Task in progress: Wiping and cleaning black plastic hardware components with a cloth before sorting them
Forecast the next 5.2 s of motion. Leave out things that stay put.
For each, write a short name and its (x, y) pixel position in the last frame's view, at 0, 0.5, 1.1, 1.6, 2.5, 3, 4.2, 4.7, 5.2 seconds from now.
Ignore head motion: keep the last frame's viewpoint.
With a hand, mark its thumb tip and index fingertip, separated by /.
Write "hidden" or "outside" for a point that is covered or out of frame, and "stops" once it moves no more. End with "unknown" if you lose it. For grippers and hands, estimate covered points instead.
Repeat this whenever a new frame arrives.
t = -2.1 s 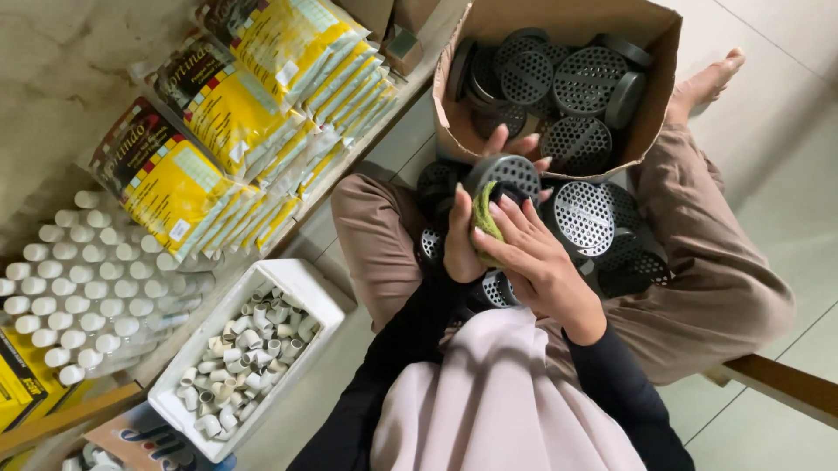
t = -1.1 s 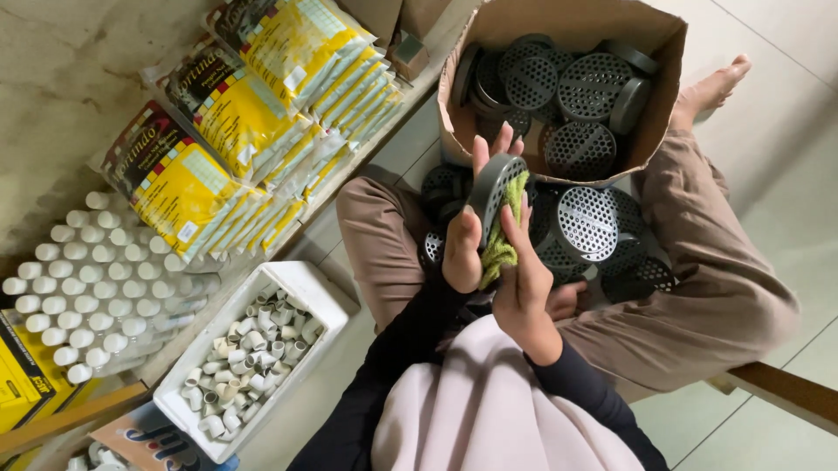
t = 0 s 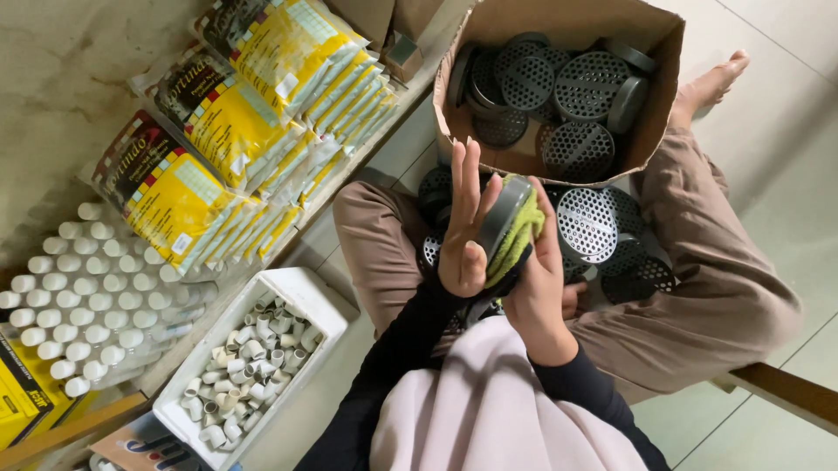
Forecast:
green and black cloth: (519, 238) (526, 250) (457, 306) (523, 301) (618, 271) (560, 205) (524, 197) (540, 209) (559, 188)
small black perforated drain cover: (501, 222) (495, 217) (446, 240) (458, 234) (458, 234) hidden hidden hidden hidden
small black perforated drain cover: (526, 82) (526, 82) (526, 82) (526, 82) (551, 98) (530, 198) (488, 230) (509, 235) (513, 228)
left hand: (480, 245)/(494, 176) (465, 216)/(460, 185) (429, 232)/(429, 209) (436, 195)/(445, 183) (561, 127)/(548, 69) (551, 248)/(558, 158) (465, 231)/(497, 193) (507, 251)/(503, 216) (506, 210)/(523, 186)
right hand: (525, 225)/(537, 183) (557, 222)/(559, 219) (459, 296)/(465, 255) (568, 281)/(557, 278) (660, 272)/(629, 256) (561, 234)/(554, 230) (533, 228)/(524, 189) (539, 218)/(536, 203) (552, 201)/(555, 185)

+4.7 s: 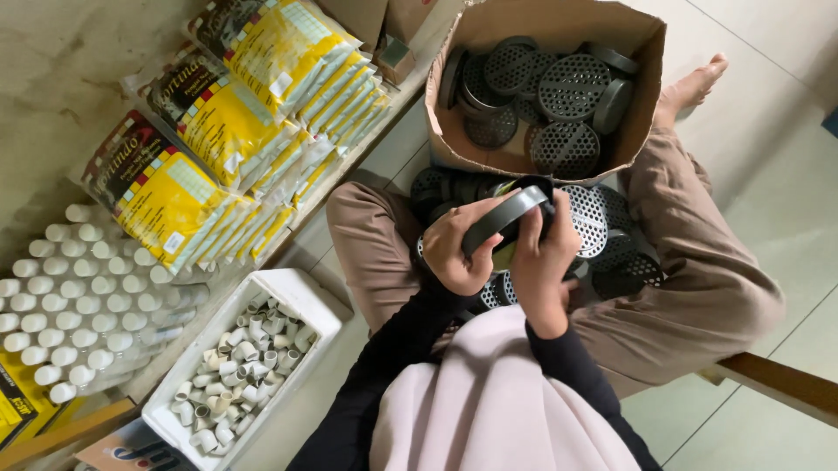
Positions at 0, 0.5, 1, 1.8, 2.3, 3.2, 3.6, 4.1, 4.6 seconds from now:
green and black cloth: (534, 199) (553, 174) (518, 183) (482, 204) (489, 219) (538, 225) (592, 248) (526, 299) (576, 293)
small black perforated drain cover: (504, 220) (509, 213) (510, 205) (455, 193) (462, 194) (498, 221) (544, 234) (512, 229) (515, 216)
left hand: (503, 236)/(498, 203) (501, 198)/(517, 171) (487, 202)/(487, 193) (423, 199)/(427, 137) (426, 198)/(461, 148) (440, 237)/(485, 175) (512, 212)/(520, 195) (509, 214)/(503, 202) (528, 157)/(520, 148)
right hand: (533, 208)/(529, 193) (546, 187)/(549, 171) (551, 191)/(533, 179) (467, 250)/(448, 206) (464, 266)/(440, 227) (531, 238)/(537, 214) (595, 242)/(589, 250) (531, 260)/(528, 259) (599, 268)/(581, 270)

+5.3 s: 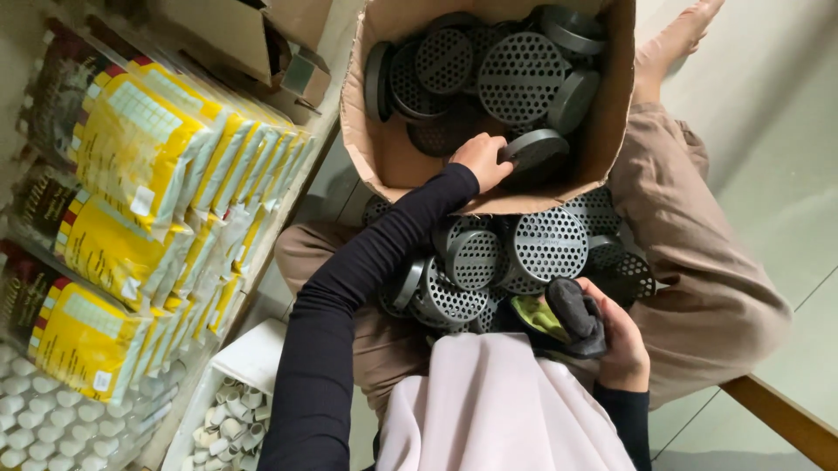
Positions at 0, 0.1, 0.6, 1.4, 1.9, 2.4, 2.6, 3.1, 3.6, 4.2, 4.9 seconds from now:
green and black cloth: (563, 318) (563, 322) (576, 316) (493, 359) (452, 384) (464, 397) (441, 387) (408, 390) (419, 387) (403, 404) (424, 344)
large black perforated drain cover: (534, 156) (530, 160) (472, 300) (462, 450) (428, 355) (435, 396) (442, 357) (418, 299) (376, 355) (381, 357) (393, 350)
left hand: (514, 162)/(502, 159) (512, 164)/(500, 160) (467, 300)/(482, 289) (406, 438)/(441, 456) (403, 405)/(373, 390) (351, 384)/(374, 379) (400, 343)/(399, 300) (366, 323)/(381, 253) (332, 402)/(339, 296) (350, 411)/(357, 300) (375, 393)/(367, 301)
right hand: (605, 307)/(566, 293) (606, 328)/(571, 285) (587, 332)/(644, 325) (531, 384)/(519, 330) (488, 356)/(474, 331) (485, 445)/(492, 400) (475, 412)/(483, 378) (419, 427)/(392, 392) (432, 387)/(420, 339) (394, 421)/(392, 368) (404, 360)/(442, 292)

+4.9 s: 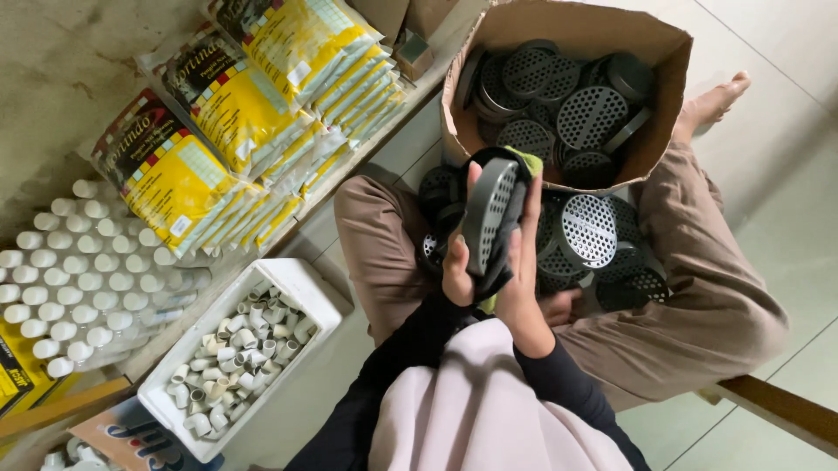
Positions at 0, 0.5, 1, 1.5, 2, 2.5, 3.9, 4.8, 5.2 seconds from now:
green and black cloth: (513, 222) (513, 205) (511, 226) (508, 207) (482, 230) (486, 270) (546, 290) (599, 322) (605, 280)
large black perforated drain cover: (490, 217) (512, 224) (499, 197) (491, 203) (489, 217) (498, 229) (513, 236) (528, 215) (528, 215)
left hand: (473, 240)/(480, 171) (465, 252)/(500, 252) (461, 188)/(473, 139) (461, 216)/(490, 170) (435, 229)/(471, 166) (456, 236)/(478, 187) (503, 238)/(510, 206) (562, 151)/(570, 130) (576, 129)/(579, 97)
right hand: (493, 234)/(542, 179) (553, 223)/(542, 169) (500, 264)/(520, 232) (501, 246)/(494, 199) (478, 246)/(472, 205) (477, 270)/(482, 264) (547, 257)/(545, 276) (664, 305)/(634, 302) (625, 300)/(611, 265)

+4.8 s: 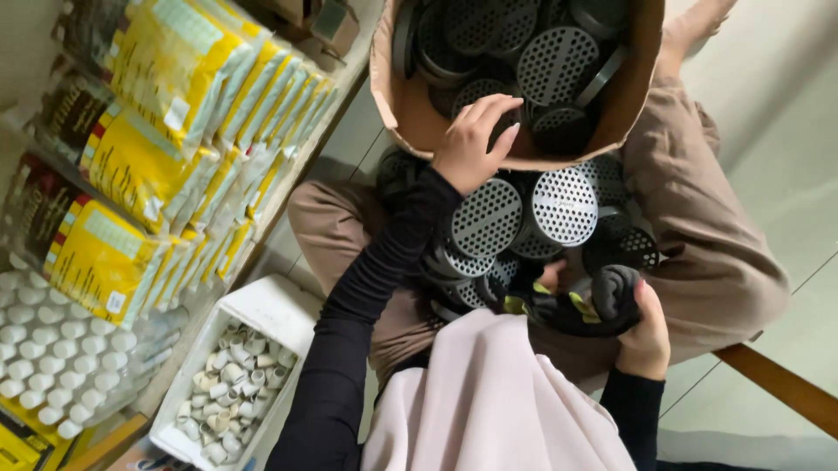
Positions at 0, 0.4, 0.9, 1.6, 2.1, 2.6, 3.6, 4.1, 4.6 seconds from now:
green and black cloth: (583, 304) (581, 269) (599, 275) (494, 255) (452, 307) (514, 225) (433, 315) (473, 299) (436, 318)
large black perforated drain cover: (557, 67) (557, 76) (555, 96) (465, 298) (487, 236) (465, 266) (406, 284) (430, 274) (447, 296)
left hand: (517, 130)/(522, 102) (539, 79)/(537, 40) (549, 106)/(552, 86) (473, 303)/(476, 289) (470, 285)/(468, 276) (464, 293)/(459, 283) (360, 293)/(414, 224) (381, 221)/(440, 210) (385, 303)/(451, 226)
right hand: (650, 279)/(617, 279) (603, 291)/(587, 249) (615, 269)/(615, 257) (520, 293)/(515, 243) (460, 318)/(453, 293) (541, 205)/(516, 207) (418, 332)/(433, 303) (476, 303)/(463, 289) (442, 337)/(431, 296)

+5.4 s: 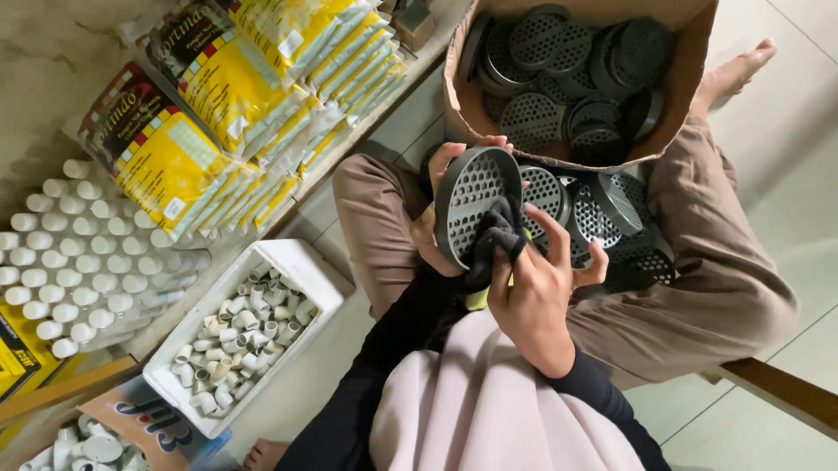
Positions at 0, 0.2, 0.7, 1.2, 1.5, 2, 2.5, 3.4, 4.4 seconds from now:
green and black cloth: (495, 246) (486, 253) (483, 253) (593, 213) (522, 206) (547, 208) (527, 196) (446, 272) (659, 317)
large black perforated drain cover: (478, 205) (496, 206) (471, 198) (523, 198) (518, 171) (538, 167) (525, 181) (401, 228) hidden
left hand: (435, 231)/(481, 170) (450, 219)/(501, 172) (431, 195)/(446, 123) (480, 195)/(504, 165) (478, 202)/(507, 181) (473, 216)/(495, 211) (472, 206)/(508, 210) (376, 211)/(376, 202) (527, 134)/(516, 98)
right hand: (509, 252)/(493, 235) (489, 270)/(468, 254) (485, 259)/(489, 243) (622, 188)/(600, 201) (526, 224)/(532, 189) (486, 222)/(483, 194) (494, 212)/(488, 168) (437, 271)/(443, 275) (771, 36)/(761, 41)

